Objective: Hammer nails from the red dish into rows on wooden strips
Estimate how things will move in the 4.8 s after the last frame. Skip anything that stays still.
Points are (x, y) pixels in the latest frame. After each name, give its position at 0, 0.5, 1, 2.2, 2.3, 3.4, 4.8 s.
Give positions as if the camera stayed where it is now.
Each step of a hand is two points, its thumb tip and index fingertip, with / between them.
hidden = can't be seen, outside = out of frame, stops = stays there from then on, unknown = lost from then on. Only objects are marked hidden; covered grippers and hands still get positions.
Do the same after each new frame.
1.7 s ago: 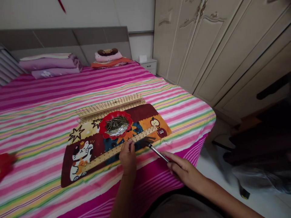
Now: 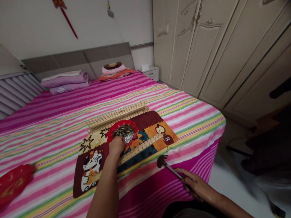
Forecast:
claw hammer: (174, 172) (174, 171) (174, 172) (164, 165) (161, 160) (175, 172) (175, 171)
metal nail: hidden (122, 136) (128, 147) (134, 153) (134, 152) hidden hidden
left hand: (123, 141)/(124, 141) (123, 137)/(123, 135) (130, 150)/(127, 147) (134, 154)/(136, 153) (135, 154)/(136, 154) (127, 141)/(128, 142) (127, 156)/(126, 155)
right hand: (182, 178)/(174, 169) (182, 177)/(174, 168) (182, 177)/(174, 170) (172, 173)/(163, 162) (168, 168)/(158, 157) (181, 176)/(174, 169) (182, 177)/(175, 169)

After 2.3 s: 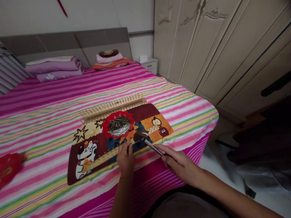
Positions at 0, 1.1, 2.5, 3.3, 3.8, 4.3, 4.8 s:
claw hammer: (156, 150) (168, 161) (168, 161) (158, 156) (146, 153) (168, 161) (167, 160)
left hand: (130, 145)/(132, 144) (122, 132)/(123, 133) (123, 146)/(121, 145) (126, 146)/(127, 145) (126, 147)/(127, 146) (114, 136)/(116, 134) (117, 133)/(119, 134)
right hand: (163, 157)/(154, 147) (174, 165)/(168, 158) (175, 165)/(168, 158) (166, 164)/(158, 154) (154, 158)/(143, 150) (173, 166)/(166, 158) (173, 165)/(165, 157)

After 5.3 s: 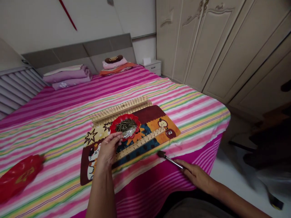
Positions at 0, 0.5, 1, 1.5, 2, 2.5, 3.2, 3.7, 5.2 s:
claw hammer: (175, 163) (175, 163) (175, 163) (173, 163) (145, 155) (173, 163) (176, 163) stops
metal nail: (121, 134) (127, 151) (128, 150) (129, 151) (129, 151) hidden hidden hidden hidden
metal nail: hidden hidden hidden hidden hidden hidden hidden (119, 139) (123, 155)
left hand: (122, 136)/(121, 133) (127, 152)/(125, 150) (128, 149)/(127, 149) (129, 151)/(130, 151) (130, 152)/(131, 152) (124, 151)/(124, 149) (121, 135)/(123, 137) (118, 142)/(119, 139) (123, 153)/(121, 153)
right hand: (182, 168)/(173, 160) (183, 169)/(173, 160) (183, 169)/(173, 159) (179, 168)/(170, 160) (151, 159)/(141, 152) (180, 169)/(171, 161) (182, 167)/(174, 161) stops

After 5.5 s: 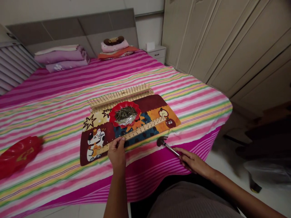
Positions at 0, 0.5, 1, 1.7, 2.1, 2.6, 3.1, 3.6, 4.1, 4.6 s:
claw hammer: (173, 151) (171, 152) (139, 140) (173, 152) stops
metal nail: hidden hidden hidden hidden hidden hidden (120, 126) (123, 161) (119, 149) (119, 142)
left hand: (123, 138)/(122, 138) (125, 139)/(125, 139) (125, 140)/(126, 140) (117, 129)/(118, 129) (122, 122)/(123, 124) (122, 123)/(123, 125) (120, 126)/(119, 128) (124, 163)/(123, 163) (117, 152)/(119, 149) (118, 144)/(120, 144)
right hand: (179, 155)/(173, 148) (175, 156)/(168, 149) (147, 145)/(135, 137) (178, 155)/(171, 150) stops

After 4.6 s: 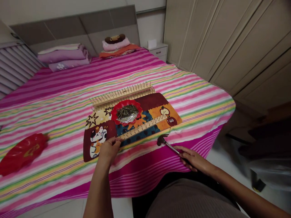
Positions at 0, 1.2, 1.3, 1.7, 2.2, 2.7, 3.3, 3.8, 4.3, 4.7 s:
claw hammer: (175, 150) (175, 151) (174, 151) (175, 150) (158, 150) (138, 144) (174, 149) stops
metal nail: (121, 139) (124, 135) (126, 135) (126, 135) (123, 137) (123, 139) hidden hidden hidden hidden
metal nail: hidden hidden hidden hidden hidden hidden hidden hidden (111, 134) (118, 139)
left hand: (119, 142)/(122, 141) (124, 134)/(124, 135) (125, 135)/(124, 135) (125, 137)/(124, 135) (123, 138)/(124, 138) (124, 139)/(125, 141) (119, 126)/(120, 125) (122, 120)/(124, 122) (110, 137)/(110, 132) (117, 140)/(117, 138)
right hand: (180, 154)/(173, 146) (180, 154)/(173, 148) (180, 154)/(173, 148) (180, 154)/(173, 148) (165, 156)/(157, 147) (145, 148)/(133, 141) (180, 153)/(174, 147) stops

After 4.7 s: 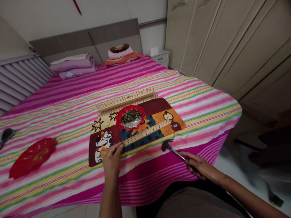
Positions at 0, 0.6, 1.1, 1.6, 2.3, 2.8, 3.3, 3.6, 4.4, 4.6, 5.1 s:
claw hammer: (179, 156) (179, 156) (155, 149) (138, 148) (178, 155) (183, 155) stops
metal nail: hidden hidden hidden hidden hidden hidden hidden hidden hidden (127, 123) (114, 134)
left hand: (122, 145)/(121, 143) (124, 143)/(123, 143) (125, 145)/(125, 144) (124, 146)/(126, 146) (124, 147)/(123, 145) (122, 149)/(121, 148) (123, 127)/(125, 126) (126, 125)/(128, 126) (128, 125)/(130, 126) (126, 124)/(127, 124) (116, 134)/(115, 134)
right hand: (185, 159)/(178, 152) (185, 160)/(178, 152) (162, 156)/(153, 147) (145, 154)/(133, 147) (187, 163)/(178, 155) (190, 160)/(184, 153) stops

